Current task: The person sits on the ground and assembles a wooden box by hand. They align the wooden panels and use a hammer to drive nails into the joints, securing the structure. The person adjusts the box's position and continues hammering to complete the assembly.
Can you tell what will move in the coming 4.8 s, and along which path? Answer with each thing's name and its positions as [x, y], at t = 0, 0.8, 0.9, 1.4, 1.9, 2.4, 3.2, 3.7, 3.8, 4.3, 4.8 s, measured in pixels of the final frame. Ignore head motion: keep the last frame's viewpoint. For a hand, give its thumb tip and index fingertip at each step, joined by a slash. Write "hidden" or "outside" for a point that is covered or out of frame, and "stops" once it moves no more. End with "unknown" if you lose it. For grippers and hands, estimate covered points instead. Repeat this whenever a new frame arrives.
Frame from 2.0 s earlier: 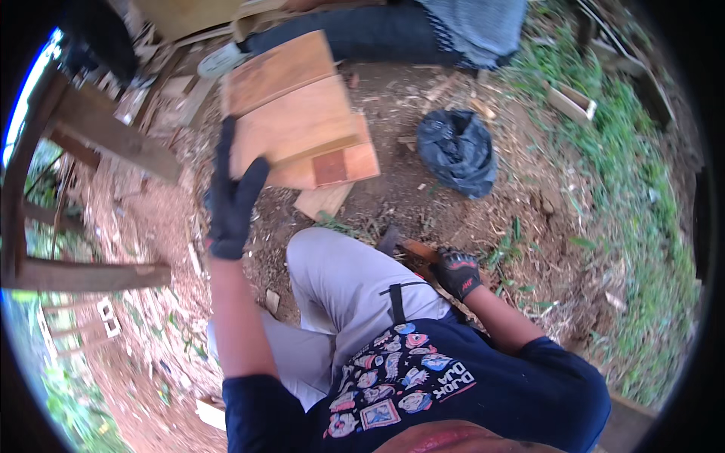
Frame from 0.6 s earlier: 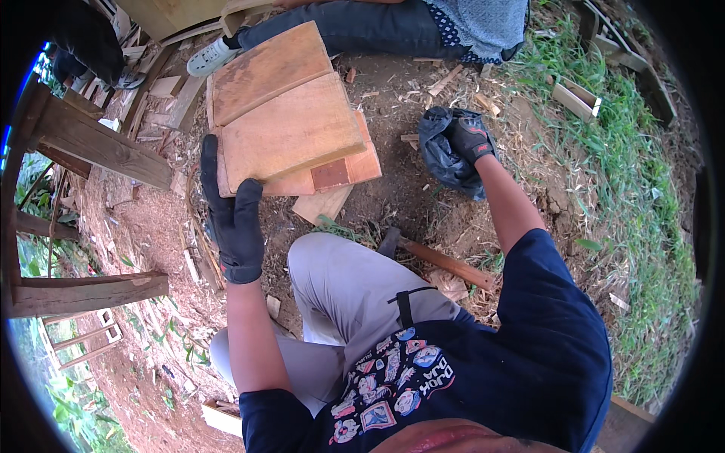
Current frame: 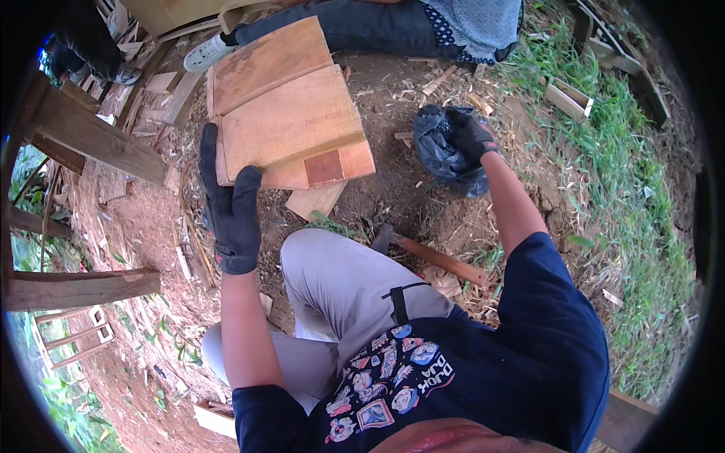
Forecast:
left hand: [243, 167]/[212, 129] [240, 178]/[201, 143] [254, 174]/[212, 138] [225, 194]/[184, 159] [213, 200]/[191, 171] [219, 199]/[194, 173] [221, 212]/[200, 192] [288, 226]/[276, 207] [346, 241]/[334, 215] [373, 254]/[368, 234] [345, 246]/[349, 225]
right hand: [453, 127]/[453, 120] [450, 124]/[452, 124] [462, 122]/[461, 123] [467, 114]/[461, 111] [450, 123]/[450, 112] [445, 122]/[449, 115] [447, 115]/[447, 115] [447, 152]/[443, 149] [412, 213]/[408, 209] [383, 242]/[382, 240] [379, 263]/[380, 250]

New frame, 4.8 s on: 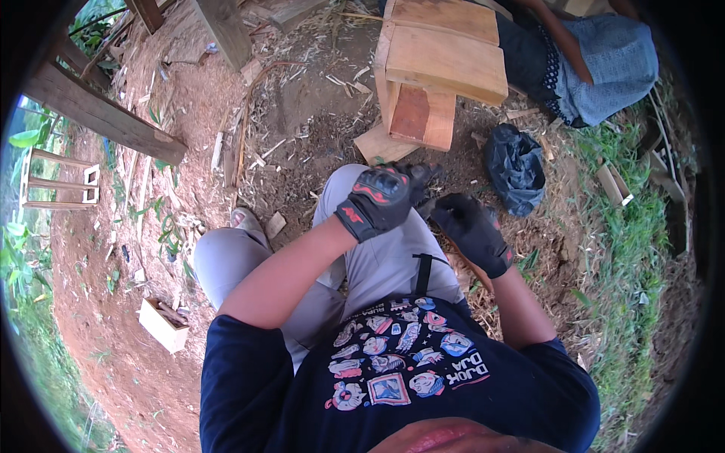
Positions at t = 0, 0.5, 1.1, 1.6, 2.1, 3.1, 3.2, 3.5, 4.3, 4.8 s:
wooden-handled hatchet hammer: [471, 265] [449, 231] [457, 224] [459, 228] [478, 210] [446, 138] [445, 138] [442, 137] [443, 132] [440, 138]
left hand: [415, 188]/[426, 173] [397, 150]/[394, 145] [395, 113]/[391, 111] [400, 109]/[397, 108] [392, 117]/[390, 114] [410, 108]/[406, 109] stops
right hand: [438, 216]/[439, 209] [452, 259]/[464, 248] [451, 257]/[464, 253] [451, 259]/[464, 254] [475, 231]/[469, 233] [451, 143]/[449, 157] [449, 143]/[449, 158] stops

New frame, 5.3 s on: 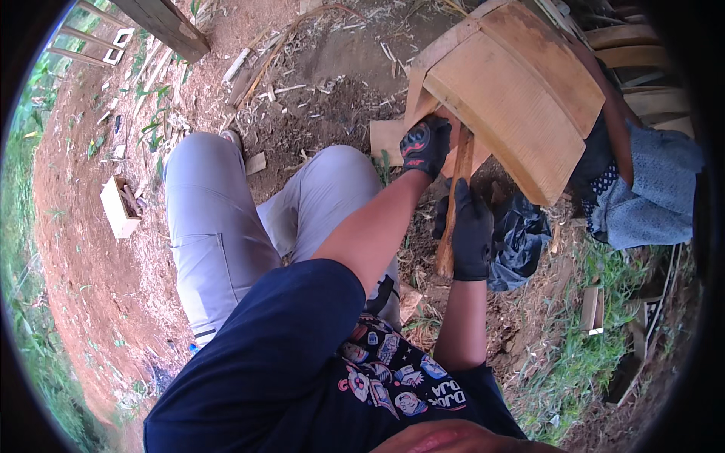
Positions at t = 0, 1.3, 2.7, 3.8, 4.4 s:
wooden box assembly: [505, 100] [518, 109] [511, 106] stops
left hand: [448, 128]/[445, 125] [440, 116]/[451, 78] [443, 112]/[449, 80] stops
right hand: [464, 182]/[450, 198] [461, 184]/[452, 187] [473, 182]/[454, 187] [448, 179]/[434, 193] [457, 185]/[442, 196]

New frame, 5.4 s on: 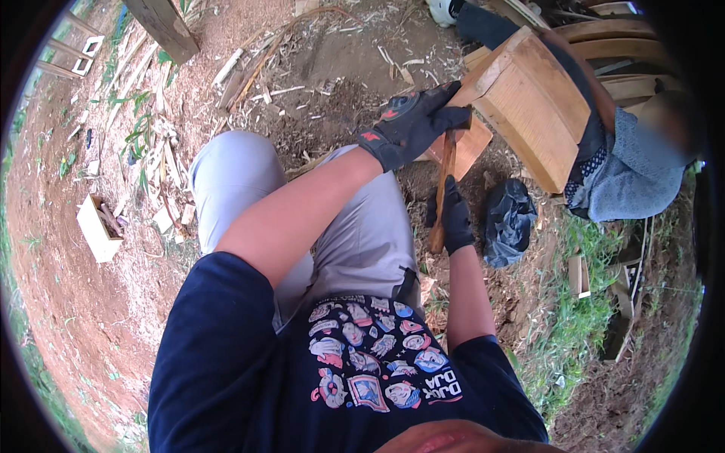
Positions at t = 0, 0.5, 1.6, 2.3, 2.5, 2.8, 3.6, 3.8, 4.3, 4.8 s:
wooden-handled hatchet hammer: [446, 168] [467, 161] [450, 166] [448, 162] [455, 169] [470, 166] [456, 178] [441, 216] [434, 255] [434, 255]
left hand: [459, 115]/[457, 90] [460, 115]/[452, 90] [463, 108]/[456, 86] [460, 117]/[451, 89] [463, 115]/[455, 89] [456, 112]/[447, 86] [451, 113]/[445, 90] [438, 113]/[435, 94] [364, 128]/[352, 95] [341, 173]/[327, 137]
right hand: [454, 173]/[438, 190] [463, 175]/[443, 189] [455, 174]/[440, 192] [457, 173]/[437, 189] [458, 180]/[439, 193] [475, 174]/[449, 184] [456, 192]/[438, 206] [433, 243]/[437, 246] [495, 232]/[493, 233] [507, 204]/[509, 197]

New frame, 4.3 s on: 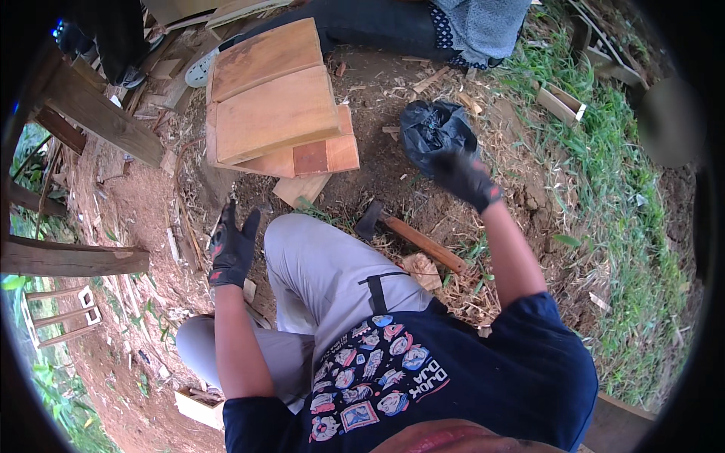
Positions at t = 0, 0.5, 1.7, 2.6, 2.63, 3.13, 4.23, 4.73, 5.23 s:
wooden-handled hatchet hammer: [411, 236] [411, 236] [411, 236] [411, 236] [411, 236] [411, 236] [411, 236] [403, 232] [395, 228]
small metal nail: hidden hidden hidden hidden hidden hidden [357, 198] [337, 217] [347, 227]
left hand: [255, 215]/[233, 201] [278, 251]/[256, 235] [316, 241]/[303, 219] [294, 241]/[278, 225] [295, 241]/[278, 224] [337, 238]/[326, 219] [351, 227]/[351, 203] [338, 228]/[337, 209] [345, 242]/[346, 224]
right hand: [435, 166]/[439, 166] [438, 126]/[435, 118] [448, 120]/[450, 117] [448, 114]/[447, 112] [449, 114]/[449, 112] [448, 109]/[444, 101] [369, 192]/[366, 185] [340, 212]/[336, 205] [366, 228]/[363, 219]

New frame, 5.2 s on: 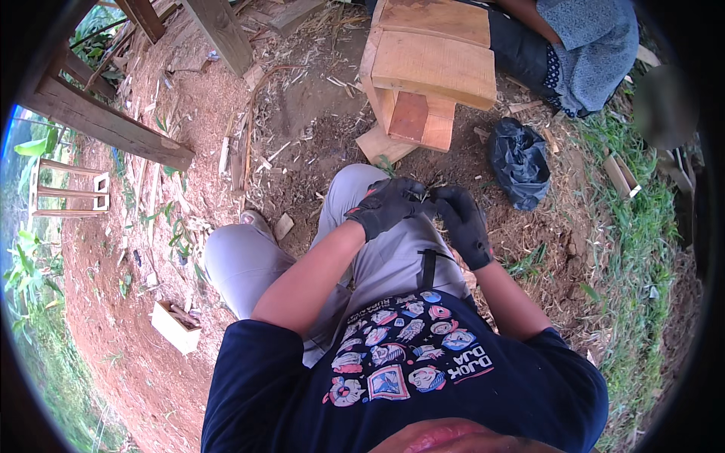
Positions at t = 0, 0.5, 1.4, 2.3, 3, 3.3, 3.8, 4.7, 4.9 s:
wooden-handled hatchet hammer: [452, 217] [446, 214] [452, 206] [452, 206] [484, 194] [464, 142] [451, 135] [444, 129] [446, 129]
left hand: [418, 209]/[421, 195] [406, 183]/[406, 176] [410, 109]/[404, 108] [391, 113]/[386, 107] [406, 97]/[404, 100] [408, 99]/[407, 104] [417, 104]/[408, 103] [411, 106]/[410, 111] [416, 100]/[414, 106]
right hand: [441, 205]/[441, 196] [451, 238]/[458, 210] [455, 240]/[461, 212] [453, 243]/[462, 213] [479, 205]/[481, 193] [462, 132]/[461, 132] [444, 124]/[444, 123] [437, 117]/[431, 117] [442, 119]/[441, 111]

